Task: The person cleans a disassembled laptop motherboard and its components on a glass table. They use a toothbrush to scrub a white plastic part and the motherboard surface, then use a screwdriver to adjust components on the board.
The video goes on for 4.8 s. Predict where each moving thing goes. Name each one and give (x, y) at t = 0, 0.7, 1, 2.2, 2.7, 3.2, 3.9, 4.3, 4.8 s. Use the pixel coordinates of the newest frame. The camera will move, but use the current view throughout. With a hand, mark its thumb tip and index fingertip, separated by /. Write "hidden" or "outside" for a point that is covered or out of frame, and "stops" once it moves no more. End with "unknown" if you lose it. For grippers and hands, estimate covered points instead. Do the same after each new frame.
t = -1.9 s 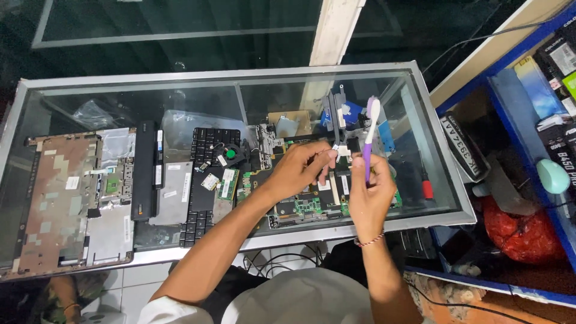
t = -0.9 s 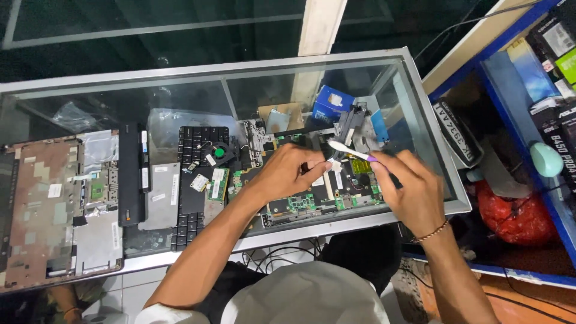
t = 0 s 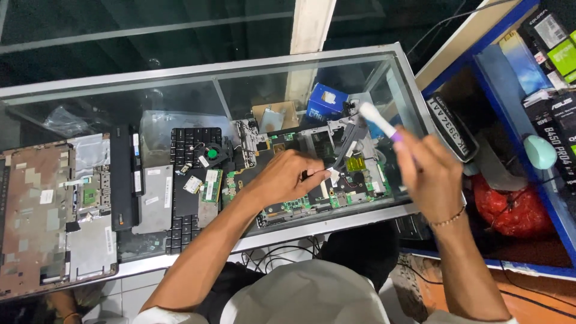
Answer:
purple and white toothbrush: (396, 136) (377, 156) (384, 152) (365, 175) (364, 174) (393, 156) (350, 90) (341, 111) (344, 108)
laptop heatsink with copper heat pipe: (337, 159) (334, 157) (333, 157) (330, 148) (330, 149) (326, 142) (308, 126) stops
left hand: (323, 172)/(305, 186) (321, 172)/(302, 183) (320, 174)/(301, 184) (319, 164)/(315, 180) (318, 164)/(316, 178) (315, 159)/(318, 171) (304, 142)/(301, 158) (301, 136)/(295, 157) (302, 137)/(298, 151)
right hand: (401, 147)/(397, 137) (383, 165)/(377, 156) (389, 161)/(383, 154) (371, 182)/(364, 174) (371, 182)/(365, 175) (397, 166)/(396, 153) (350, 82)/(363, 97) (338, 104)/(352, 110) (342, 100)/(356, 107)

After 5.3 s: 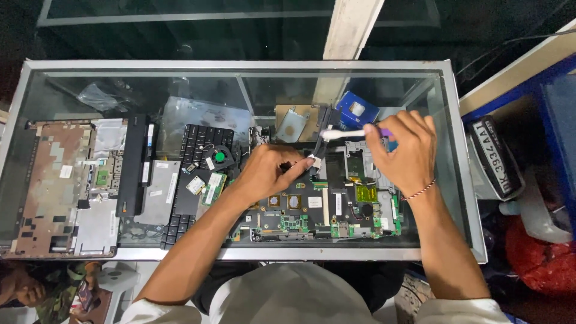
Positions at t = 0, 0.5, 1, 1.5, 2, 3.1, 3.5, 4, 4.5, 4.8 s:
purple and white toothbrush: (365, 133) (372, 125) (364, 137) (372, 129) (392, 124) (375, 126) (367, 134) (378, 128) (374, 129) (378, 121)
laptop heatsink with copper heat pipe: (319, 148) (322, 150) (321, 148) (324, 155) (316, 144) (302, 132) (314, 148) (321, 142) (322, 143) (314, 135)
left hand: (311, 162)/(304, 171) (313, 166)/(304, 179) (312, 164)/(302, 176) (314, 170)/(304, 181) (310, 158)/(304, 171) (285, 136)/(299, 154) (296, 148)/(308, 164) (286, 144)/(318, 153) (306, 151)/(318, 149) (297, 141)/(307, 141)
right hand: (365, 126)/(378, 134) (373, 120)/(384, 129) (362, 129)/(374, 139) (370, 123)/(383, 133) (397, 115)/(397, 130) (384, 124)/(381, 125) (361, 138)/(351, 136) (366, 135)/(372, 159) (364, 138)/(370, 161) (377, 126)/(365, 125)

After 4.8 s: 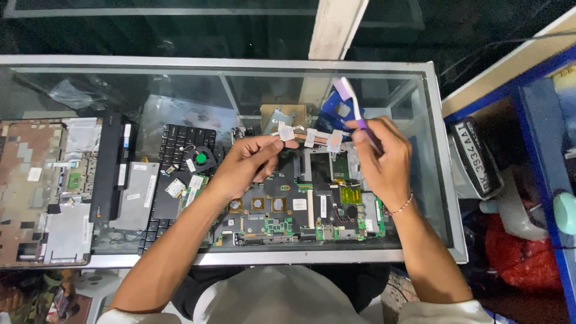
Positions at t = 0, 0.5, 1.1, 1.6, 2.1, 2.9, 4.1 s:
purple and white toothbrush: (361, 122) (330, 138) (306, 168) (302, 173) (397, 137) (339, 142) (337, 143)
laptop heatsink with copper heat pipe: (297, 136) (276, 115) (291, 127) (290, 130) (299, 137) (319, 173) (317, 174)
left hand: (279, 143)/(290, 142) (264, 131)/(273, 118) (278, 139)/(289, 127) (277, 141)/(289, 131) (281, 148)/(295, 136) (298, 179)/(316, 177) (298, 181)/(314, 176)
right hand: (360, 128)/(348, 127) (336, 151)/(330, 144) (308, 181)/(305, 176) (306, 185)/(301, 180) (390, 149)/(380, 139) (324, 178)/(338, 164) (325, 178)/(335, 164)

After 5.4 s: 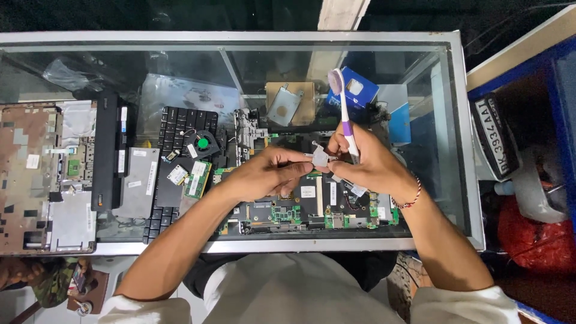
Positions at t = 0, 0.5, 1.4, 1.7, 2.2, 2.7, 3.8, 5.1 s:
purple and white toothbrush: (347, 126) (346, 127) (351, 125) (358, 123) (366, 116) (402, 100) (372, 116) (365, 121)
laptop heatsink with copper heat pipe: (328, 160) (327, 160) (329, 160) (329, 158) (324, 147) (314, 124) (290, 135) (289, 139)
left hand: (308, 168)/(324, 164) (307, 168)/(324, 164) (306, 167)/(316, 177) (304, 164)/(319, 169) (300, 154)/(315, 160) (292, 136)/(308, 141) (294, 139)/(294, 134) (290, 145)/(290, 143)
right hand: (332, 167)/(342, 150) (330, 169)/(342, 154) (337, 165)/(348, 149) (339, 159)/(348, 146) (345, 154)/(358, 143) (358, 130)/(377, 123) (342, 145)/(353, 142) (339, 146)/(348, 147)

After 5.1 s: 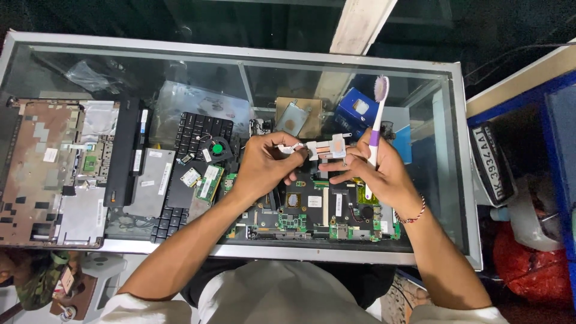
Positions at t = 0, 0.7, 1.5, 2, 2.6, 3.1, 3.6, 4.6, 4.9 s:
purple and white toothbrush: (374, 137) (373, 138) (376, 137) (396, 130) (437, 119) (336, 174) (324, 182) (331, 199) (423, 185)
laptop heatsink with copper heat pipe: (302, 149) (302, 149) (302, 149) (314, 137) (314, 132) (317, 136) (311, 138) (311, 137) (316, 140)
left hand: (304, 155)/(303, 153) (303, 152)/(303, 154) (307, 152)/(305, 153) (304, 151)/(313, 139) (304, 149)/(320, 138) (306, 148)/(319, 134) (301, 151)/(314, 142) (300, 152)/(302, 157) (302, 154)/(317, 140)
right hand: (348, 159)/(357, 160) (348, 160)/(358, 163) (348, 159)/(358, 162) (363, 147)/(378, 150) (412, 119)/(420, 133) (338, 184)/(327, 179) (327, 191)/(314, 190) (333, 210)/(322, 203) (418, 196)/(388, 201)

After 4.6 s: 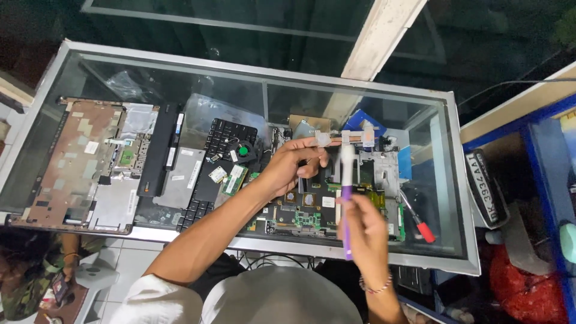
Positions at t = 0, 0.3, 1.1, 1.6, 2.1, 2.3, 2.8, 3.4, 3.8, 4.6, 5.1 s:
purple and white toothbrush: (347, 196) (429, 183) (421, 185) (411, 216) (359, 261) (363, 253) (326, 210) (320, 203) (318, 202) (320, 202) (325, 199)
laptop heatsink with copper heat pipe: (333, 140) (337, 142) (366, 180) (344, 182) (331, 187) (323, 186) (279, 190) (272, 192) stops
left hand: (323, 153)/(324, 156) (325, 153)/(337, 143) (352, 180)/(374, 175) (340, 171)/(354, 168) (341, 166)/(359, 153) (308, 164)/(342, 154) (262, 196)/(273, 177) (257, 201)/(262, 187) stops
right hand: (349, 206)/(338, 201) (425, 192)/(398, 197) (430, 185)/(385, 175) (384, 222)/(389, 192) (333, 235)/(365, 216) (343, 231)/(368, 209) (322, 212)/(326, 183) (316, 211)/(314, 182) (317, 210)/(313, 181) (317, 210)/(313, 184) (318, 208)/(318, 184)

